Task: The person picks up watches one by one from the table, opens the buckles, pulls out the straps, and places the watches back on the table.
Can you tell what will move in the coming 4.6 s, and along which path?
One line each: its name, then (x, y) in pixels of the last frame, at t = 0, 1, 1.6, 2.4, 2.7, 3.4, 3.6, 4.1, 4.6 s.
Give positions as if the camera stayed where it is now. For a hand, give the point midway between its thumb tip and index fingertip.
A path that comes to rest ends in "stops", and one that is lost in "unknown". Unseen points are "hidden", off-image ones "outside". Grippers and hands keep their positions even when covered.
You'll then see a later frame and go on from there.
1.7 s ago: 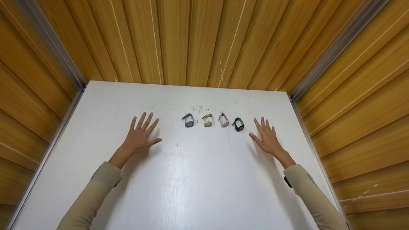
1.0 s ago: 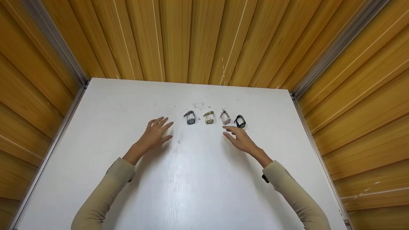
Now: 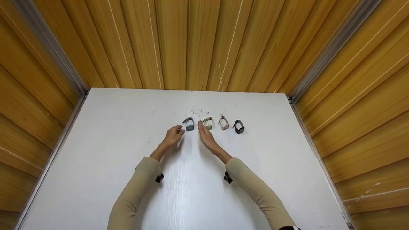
blue-grey watch: (189, 125) (190, 124) (189, 128) (197, 124) (199, 126) (198, 130) (198, 130) (197, 133) (199, 134)
left hand: (186, 131) (190, 128) (189, 131) (198, 128) (201, 130) (198, 133) (199, 133) (198, 135) (201, 135)
right hand: (203, 125) (200, 124) (197, 129) (206, 125) (208, 124) (206, 129) (206, 129) (205, 134) (206, 134)

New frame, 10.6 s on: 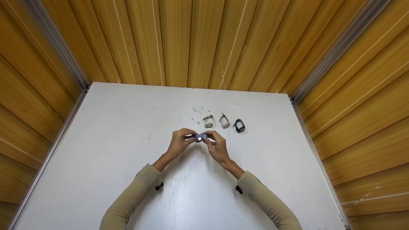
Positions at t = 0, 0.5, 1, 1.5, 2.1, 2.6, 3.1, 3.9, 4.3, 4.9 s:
right hand: (207, 138) (209, 135) (205, 138) (209, 134) (214, 132) (212, 133) (211, 131) (206, 136) stops

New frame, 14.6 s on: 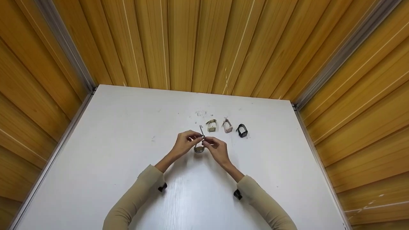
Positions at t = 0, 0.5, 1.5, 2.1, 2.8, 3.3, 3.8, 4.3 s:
blue-grey watch: (199, 144) (199, 143) (200, 144) (201, 145) (194, 139) (185, 133) (180, 131) (177, 131)
left hand: (206, 139) (204, 136) (200, 135) (198, 134) (189, 130) (181, 122) (174, 122) (172, 123)
right hand: (207, 142) (207, 144) (209, 143) (212, 142) (206, 132) (196, 126) (191, 126) (188, 125)

